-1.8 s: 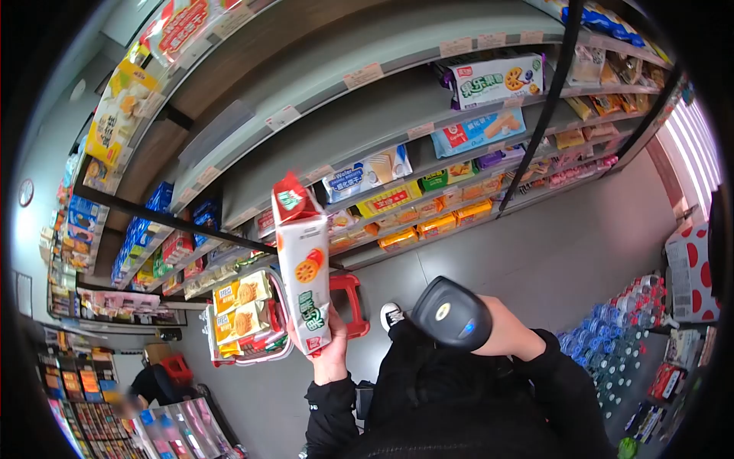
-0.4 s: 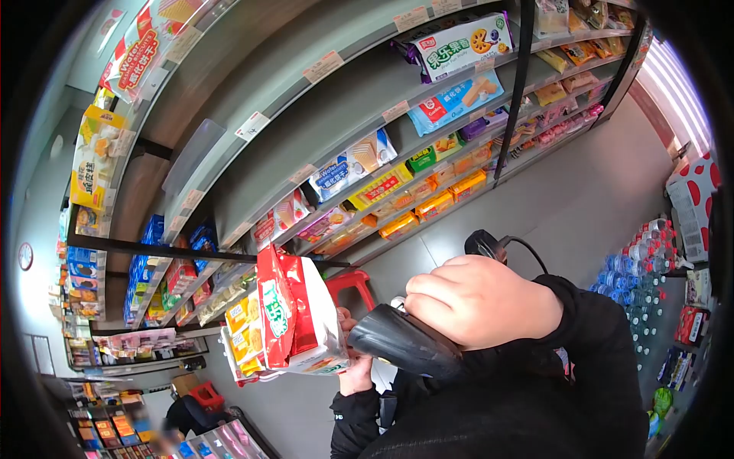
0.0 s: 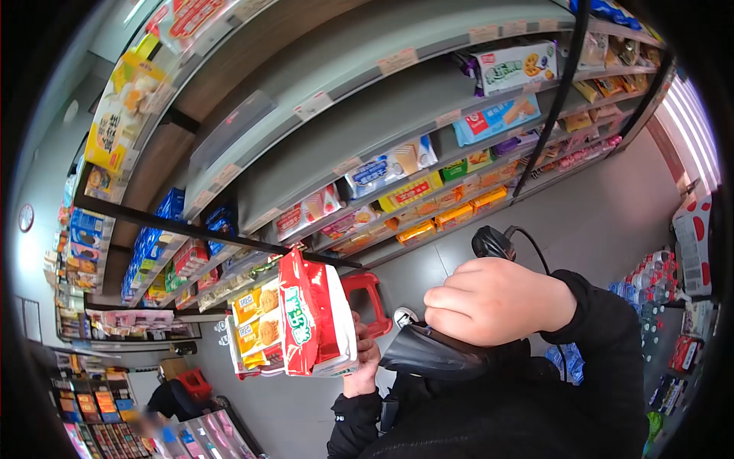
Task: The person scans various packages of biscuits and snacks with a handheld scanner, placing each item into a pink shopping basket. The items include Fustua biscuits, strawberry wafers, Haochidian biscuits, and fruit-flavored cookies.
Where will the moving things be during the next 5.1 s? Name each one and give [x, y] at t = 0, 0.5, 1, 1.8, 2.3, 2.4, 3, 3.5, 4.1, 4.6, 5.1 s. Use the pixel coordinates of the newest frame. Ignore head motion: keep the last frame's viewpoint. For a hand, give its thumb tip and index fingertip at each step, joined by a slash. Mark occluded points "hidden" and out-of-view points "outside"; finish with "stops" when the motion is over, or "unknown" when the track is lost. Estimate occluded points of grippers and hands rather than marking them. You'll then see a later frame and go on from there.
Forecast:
red and white fruit cookie pack: [319, 318] [278, 327] [261, 333] [241, 339] [238, 336] [238, 336] [251, 342] [233, 365] [267, 363] [282, 353] [277, 354]
black handheld barcode scanner: [434, 353] [316, 341] [266, 305] [248, 315] [245, 317] [244, 316] [248, 307] [240, 339] [268, 350] [291, 358] [290, 359]
left hand: [338, 331]/[350, 318] [288, 348]/[294, 342] [240, 363]/[249, 346] [221, 344]/[228, 338] [223, 337]/[228, 336] [223, 339]/[227, 337] [235, 355]/[236, 347] [218, 375]/[215, 366] [260, 379]/[250, 364] [267, 367]/[258, 355] [265, 368]/[252, 357]
right hand: [452, 322]/[452, 313] [329, 316]/[325, 308] [274, 327]/[258, 300] [253, 330]/[251, 319] [249, 333]/[248, 323] [249, 333]/[247, 322] [253, 327]/[253, 311] [250, 357]/[242, 340] [294, 365]/[288, 353] [299, 368]/[288, 358] [297, 370]/[289, 359]

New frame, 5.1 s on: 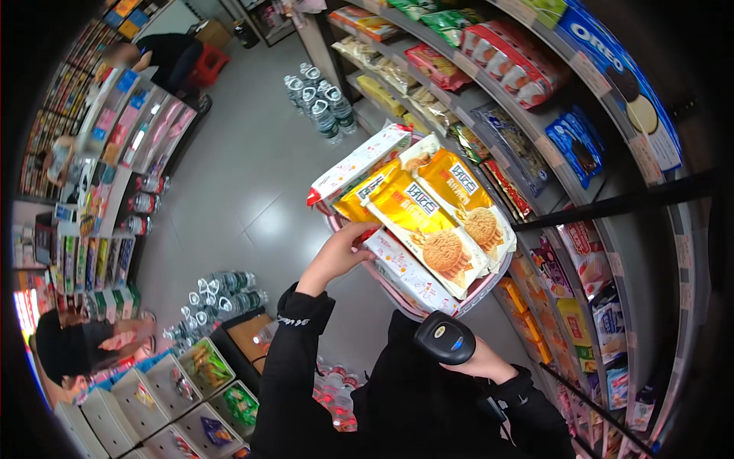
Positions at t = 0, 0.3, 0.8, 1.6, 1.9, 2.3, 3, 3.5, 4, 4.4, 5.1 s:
black handheld barcode scanner: [445, 337] [446, 340] [464, 357] [561, 447] outside outside [611, 441] [629, 438] [636, 434] [633, 433] [630, 439]
left hand: [372, 258]/[377, 225] [372, 262]/[367, 222] [358, 277]/[337, 238] [494, 375]/[501, 366] [541, 412]/[545, 406] [578, 431]/[580, 427] [633, 403]/[634, 400] [639, 409]/[645, 395] [641, 407]/[643, 394] [644, 408]/[648, 398] [643, 406]/[646, 390]
right hand: [442, 365]/[439, 330] [443, 366]/[441, 333] [463, 383]/[458, 354] outside/[559, 442] outside outside [604, 444]/[612, 439] [623, 439]/[632, 437] [630, 434]/[642, 433] [627, 434]/[638, 430] [623, 444]/[638, 429]

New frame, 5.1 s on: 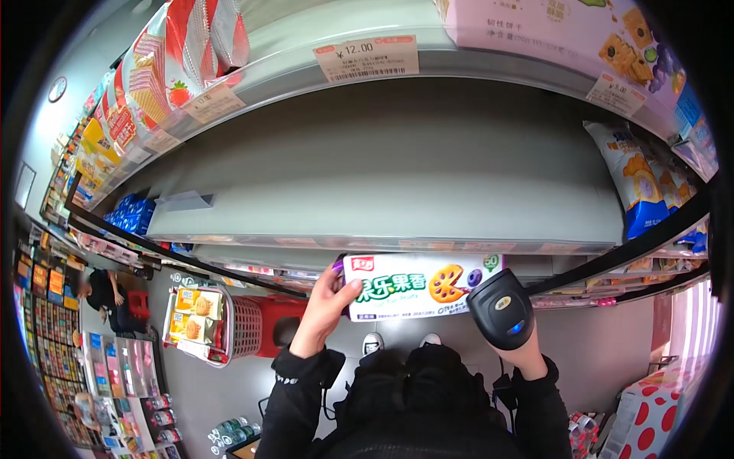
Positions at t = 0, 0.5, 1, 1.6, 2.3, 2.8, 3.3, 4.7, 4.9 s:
black handheld barcode scanner: [501, 310] [409, 350] [257, 403] [249, 408] [249, 438] [262, 452] outside [175, 372] [172, 365]
purple and white blueberry cookie pack: [420, 285] [328, 324] [246, 361] [193, 376] [207, 397] [217, 412] [217, 431] [164, 367] [169, 358]
left hand: [359, 282]/[356, 261] [278, 319]/[290, 308] [231, 339]/[255, 334] [212, 339]/[222, 339] [214, 353]/[226, 350] [211, 370]/[228, 362] [206, 386]/[218, 381] [146, 346]/[159, 339] [150, 345]/[160, 340]
right hand: [483, 333]/[507, 278] [395, 376]/[401, 324] [250, 418]/[246, 366] [254, 428]/[246, 403] outside/[247, 436] outside/[256, 447] outside [177, 391]/[170, 367] [174, 381]/[169, 359]

